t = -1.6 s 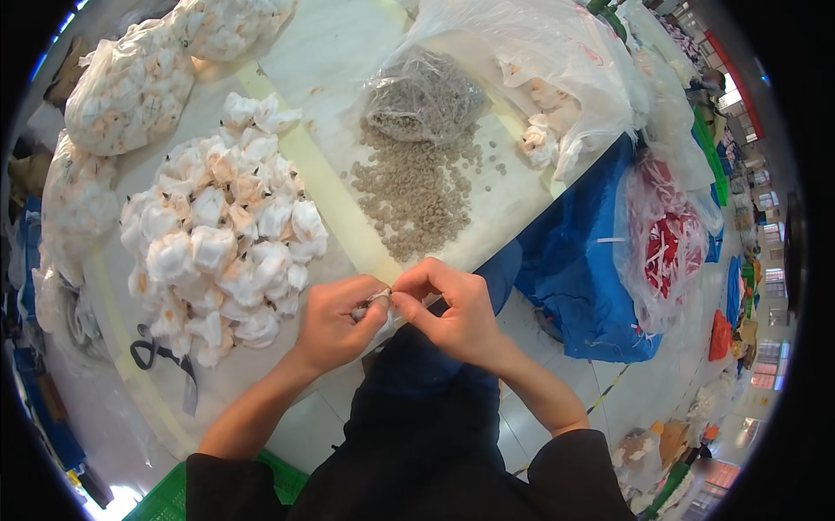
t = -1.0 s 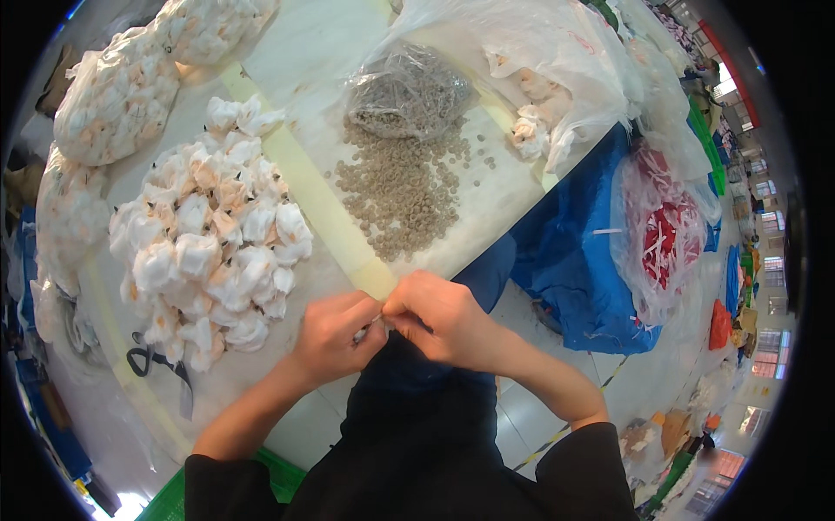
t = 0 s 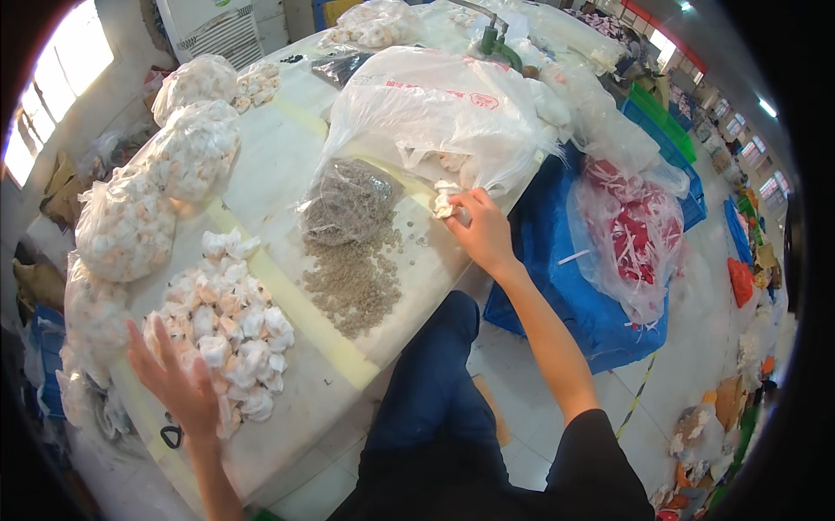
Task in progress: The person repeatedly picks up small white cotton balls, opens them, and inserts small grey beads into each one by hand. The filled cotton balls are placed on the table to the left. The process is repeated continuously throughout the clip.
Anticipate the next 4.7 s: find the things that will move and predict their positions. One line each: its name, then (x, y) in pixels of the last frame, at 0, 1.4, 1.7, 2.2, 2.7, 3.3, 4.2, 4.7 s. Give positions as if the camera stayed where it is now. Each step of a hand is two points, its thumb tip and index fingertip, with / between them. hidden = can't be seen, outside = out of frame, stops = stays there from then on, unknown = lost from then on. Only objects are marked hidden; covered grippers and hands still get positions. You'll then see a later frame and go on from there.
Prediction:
white cotton piece: (445, 203) (345, 355) (344, 352) (336, 383) (331, 379) (332, 382) (345, 393) (337, 387)
left hand: (192, 357)/(159, 321) (339, 370)/(347, 355) (345, 373)/(350, 351) (358, 384)/(353, 366) (339, 373)/(338, 362) (344, 376)/(340, 366) (355, 384)/(356, 372) (343, 379)/(344, 366)
right hand: (447, 222)/(451, 203) (357, 346)/(365, 331) (351, 365)/(366, 363) (353, 369)/(360, 374) (359, 351)/(364, 346) (346, 356)/(355, 350) (352, 371)/(359, 367) (352, 362)/(359, 359)

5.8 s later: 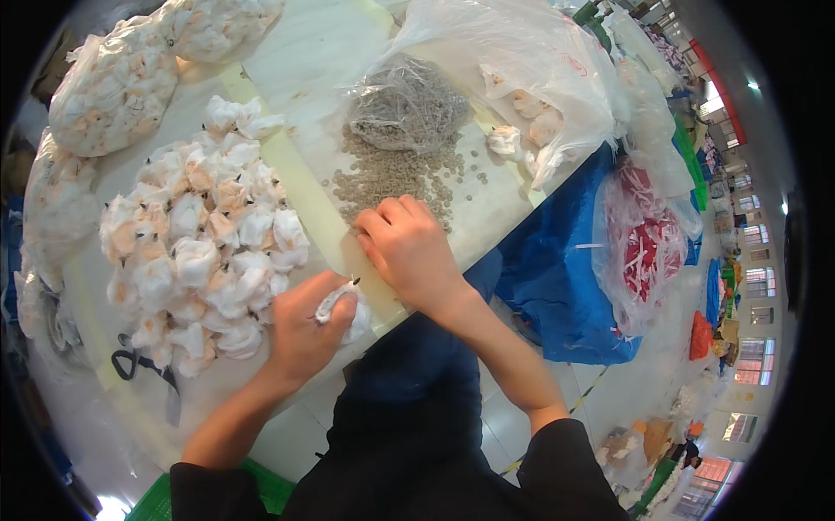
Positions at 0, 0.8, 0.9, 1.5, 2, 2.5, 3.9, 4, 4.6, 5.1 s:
white cotton piece: (343, 307) (339, 302) (338, 302) (343, 304) (335, 300) (338, 303) (330, 312) (332, 312) (344, 320) (348, 328)
left hand: (346, 301)/(342, 298) (343, 293)/(341, 282) (343, 292)/(341, 283) (345, 296)/(344, 283) (339, 292)/(340, 287) (342, 294)/(340, 287) (341, 301)/(346, 303) (343, 303)/(343, 299) (356, 312)/(352, 305) (359, 319)/(362, 310)
right hand: (368, 240)/(367, 230) (355, 226)/(355, 213) (357, 223)/(357, 211) (359, 219)/(359, 204) (362, 212)/(363, 204) (350, 192)/(349, 183) (356, 291)/(353, 289) (356, 291)/(354, 289) (368, 306)/(374, 301) (369, 314)/(372, 307)

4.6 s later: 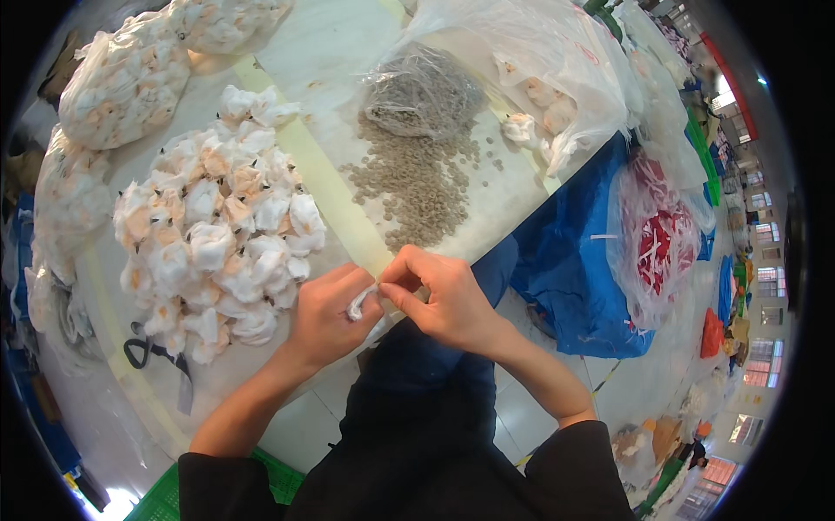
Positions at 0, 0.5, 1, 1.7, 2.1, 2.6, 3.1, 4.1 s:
white cotton piece: (361, 305) (365, 313) (372, 320) (395, 277) (390, 280) (385, 280) (380, 274) (381, 281)
left hand: (374, 297)/(370, 290) (377, 304)/(380, 295) (378, 306)/(383, 297) (377, 303)/(384, 265) (384, 303)/(377, 253) (377, 299)/(375, 261) (378, 298)/(376, 267) (382, 301)/(381, 271)
right hand: (386, 291)/(392, 285) (387, 299)/(390, 291) (397, 311)/(398, 297) (398, 293)/(403, 259) (409, 287)/(406, 272) (404, 279)/(403, 271) (391, 289)/(401, 287) (394, 295)/(406, 296)

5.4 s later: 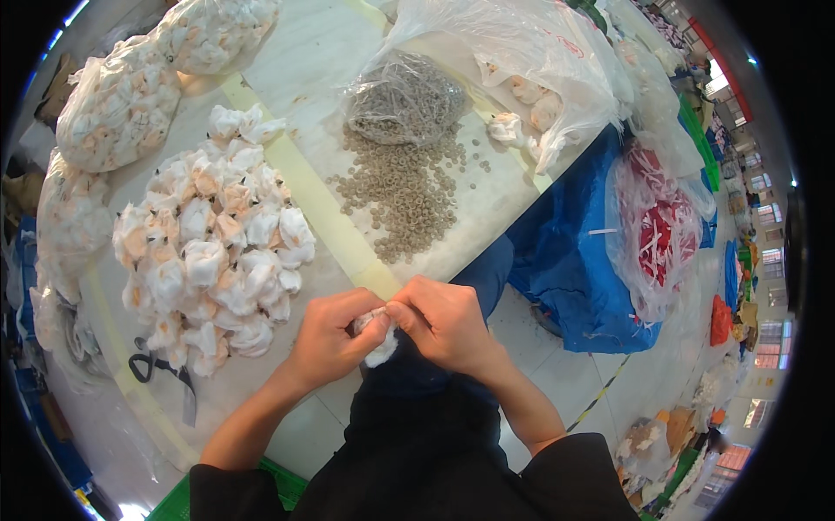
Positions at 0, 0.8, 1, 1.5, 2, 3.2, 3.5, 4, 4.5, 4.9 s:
white cotton piece: (376, 333) (359, 319) (357, 318) (355, 317) (355, 315) (369, 321) hidden hidden hidden hidden
handful of white cotton pieces: (538, 103) (538, 103) (538, 103) (538, 103) (538, 103) (538, 103) (538, 103) (538, 103) (523, 92) (514, 85)
left hand: (384, 317)/(383, 316) (358, 301)/(358, 304) (358, 300)/(358, 302) (357, 303)/(358, 301) (361, 304)/(361, 303) (372, 311)/(371, 302) (201, 239)/(200, 211) (205, 246)/(179, 193) (233, 237)/(195, 184) (228, 239)/(191, 187)
right hand: (389, 308)/(399, 309) (404, 237)/(405, 229) (403, 238)/(407, 232) (383, 279)/(382, 279) (374, 295)/(377, 286) (392, 311)/(393, 298) (466, 295)/(466, 294) (533, 234)/(525, 222) (496, 145)/(513, 109) (479, 78)/(502, 69)

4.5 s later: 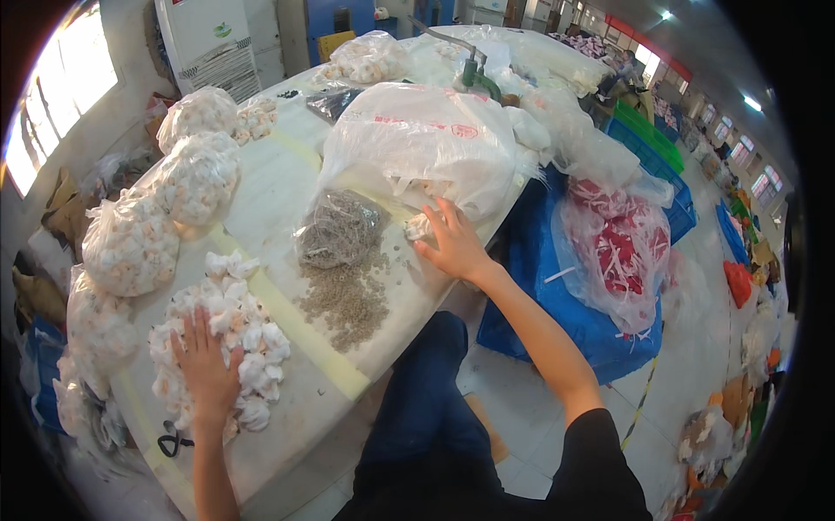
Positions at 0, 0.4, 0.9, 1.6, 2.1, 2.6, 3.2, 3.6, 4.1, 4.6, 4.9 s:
white cotton piece: (417, 229) (417, 229) (417, 229) (417, 229) (417, 229) (417, 229) (417, 229) (396, 262) (332, 356) stops
handful of white cotton pieces: (430, 191) (427, 186) (424, 181) (407, 221) (419, 214) (422, 219) stops
left hand: (235, 345)/(204, 309) (232, 347)/(202, 311) (243, 360)/(213, 338) (256, 367)/(219, 323) (329, 357)/(327, 323) (320, 363)/(317, 333) (327, 364)/(326, 336) (324, 364)/(323, 335) (328, 372)/(319, 332) (330, 379)/(331, 356) (337, 379)/(338, 353)
right hand: (420, 243)/(427, 208) (403, 188)/(422, 172) (405, 187)/(421, 183) (397, 221)/(397, 217) (416, 225)/(421, 218) (432, 215)/(429, 209) (416, 249)/(419, 239) (404, 267)/(410, 262) (345, 349)/(347, 347) (348, 345)/(355, 343) (342, 367)/(353, 363)

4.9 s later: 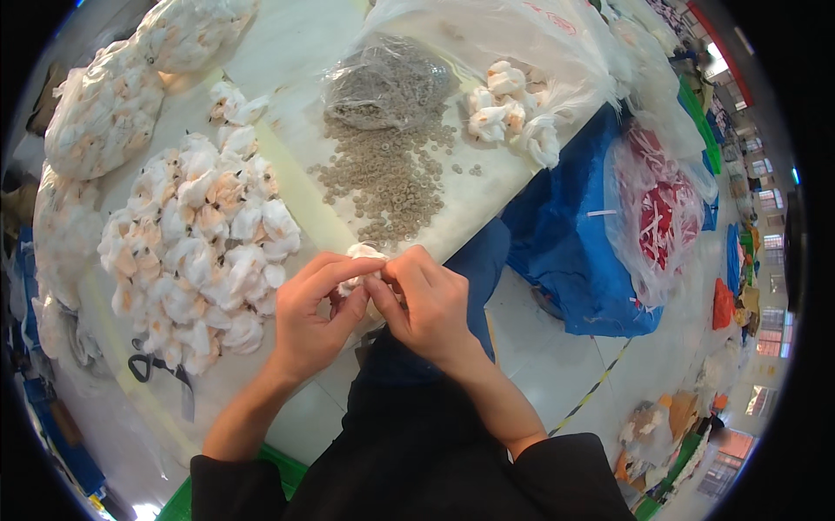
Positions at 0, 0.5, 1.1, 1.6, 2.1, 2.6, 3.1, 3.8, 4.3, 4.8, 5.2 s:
white cotton piece: (361, 271) (356, 314) (345, 294) (339, 289) (341, 287) (345, 297) (350, 302) stops
left hand: (360, 290)/(370, 256) (376, 311)/(375, 295) (353, 288)/(357, 281) (348, 281)/(351, 275) (351, 284)/(356, 275) (361, 293)/(366, 284) (363, 298)/(369, 287) (363, 298)/(367, 290) (357, 300)/(364, 291) (356, 302)/(359, 294) (362, 295)/(359, 291)
right hand: (372, 277)/(389, 274) (377, 291)/(387, 295) (441, 206)/(446, 196) (428, 205)/(434, 199) (419, 211)/(424, 205) (382, 273)/(376, 268) (379, 282)/(374, 277) (381, 282)/(373, 277) (379, 289)/(384, 283) (378, 295)/(388, 285) (374, 286)/(380, 277)

